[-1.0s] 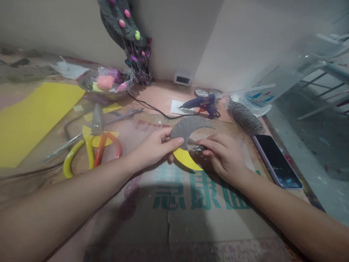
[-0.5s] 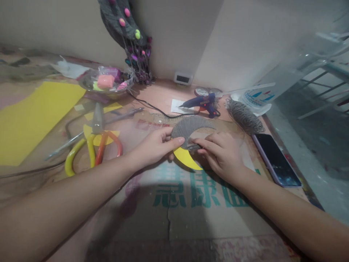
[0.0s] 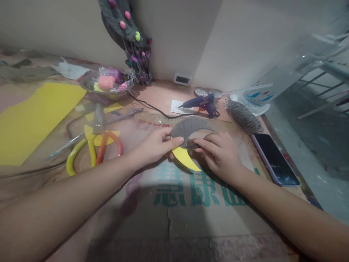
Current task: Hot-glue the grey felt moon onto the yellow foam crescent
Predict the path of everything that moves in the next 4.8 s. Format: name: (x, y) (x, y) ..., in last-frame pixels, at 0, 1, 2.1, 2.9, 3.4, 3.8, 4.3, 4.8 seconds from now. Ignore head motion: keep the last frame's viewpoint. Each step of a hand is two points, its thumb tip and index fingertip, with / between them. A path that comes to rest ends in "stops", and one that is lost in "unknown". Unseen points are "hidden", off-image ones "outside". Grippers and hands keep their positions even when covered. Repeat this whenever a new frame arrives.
left hand: (186, 140)/(185, 143) (185, 140)/(188, 135) (186, 140)/(188, 137) (186, 140)/(187, 138) (187, 140)/(187, 141) (187, 140)/(189, 138) stops

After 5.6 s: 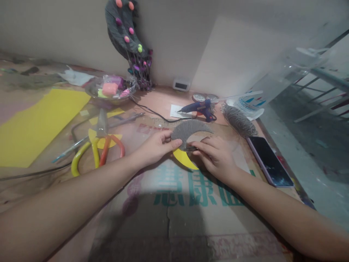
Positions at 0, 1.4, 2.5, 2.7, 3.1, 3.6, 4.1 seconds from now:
grey and yellow crescent moon: (180, 140) (180, 133) (178, 131) (178, 131) (178, 131) (181, 136) (186, 138)
small pink thread snips: (192, 148) (205, 132) stops
left hand: (184, 143)/(188, 141) (183, 147)/(186, 143) (178, 131)/(175, 140) (178, 131)/(175, 140) (179, 131)/(175, 140) (181, 137)/(178, 144) (185, 147)/(180, 140)
right hand: (194, 152)/(189, 146) (194, 145)/(193, 154) (194, 152)/(189, 162) (187, 158)/(184, 148) (182, 157)/(181, 149) (185, 153)/(182, 152) (188, 150)/(186, 150)

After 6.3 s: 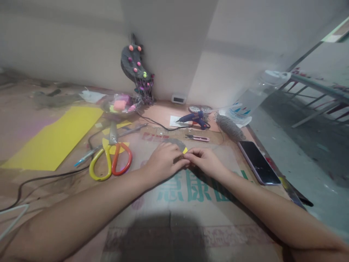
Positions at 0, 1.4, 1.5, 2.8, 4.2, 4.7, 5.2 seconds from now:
left hand: (189, 162)/(182, 161) (172, 145)/(173, 134) (175, 145)/(177, 138) (158, 133)/(163, 131) (181, 144)/(181, 146) (177, 139)/(177, 143) (174, 136)/(175, 144)
right hand: (184, 155)/(186, 162) (194, 145)/(198, 155) (194, 145)/(198, 155) (192, 148)/(194, 157) (186, 150)/(189, 156) (209, 130)/(208, 133) unknown

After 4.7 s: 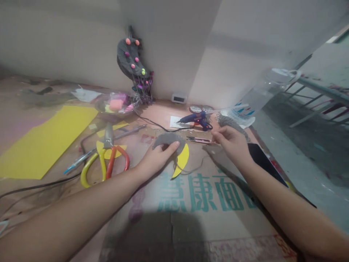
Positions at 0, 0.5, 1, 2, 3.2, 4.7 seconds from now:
blue hot glue gun: (196, 119) hidden hidden (204, 157) (203, 158) hidden
left hand: (179, 142)/(179, 146) (176, 139)/(177, 147) (174, 138)/(174, 149) (173, 139)/(172, 149) (173, 140)/(173, 145) (174, 139)/(174, 144)

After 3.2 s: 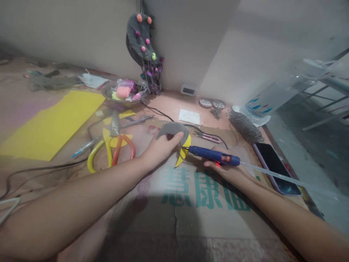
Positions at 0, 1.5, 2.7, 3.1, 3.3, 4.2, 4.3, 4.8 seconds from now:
blue hot glue gun: (213, 155) hidden (222, 147) (221, 146) (225, 146) (222, 144) (233, 134) (212, 107)

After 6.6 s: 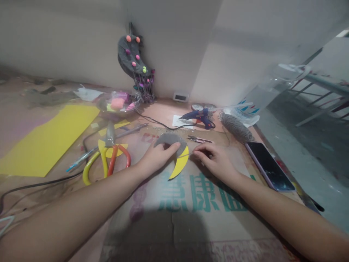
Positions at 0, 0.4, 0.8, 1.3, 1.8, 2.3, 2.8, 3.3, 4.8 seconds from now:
grey and yellow crescent moon: (181, 147) (181, 151) (183, 153) stops
left hand: (179, 143)/(179, 150) (181, 147)/(178, 157) (183, 149)/(181, 154) (184, 151)/(184, 154) (182, 147)/(178, 155) (182, 148)/(179, 156) (183, 149)/(182, 152) stops
right hand: (196, 151)/(194, 153) (195, 151)/(193, 153) (195, 151)/(194, 153) (195, 151)/(194, 153) (200, 157)/(196, 157) (195, 160)/(189, 158) (194, 156)/(193, 150) (193, 154)/(194, 157) (196, 152)/(193, 150)

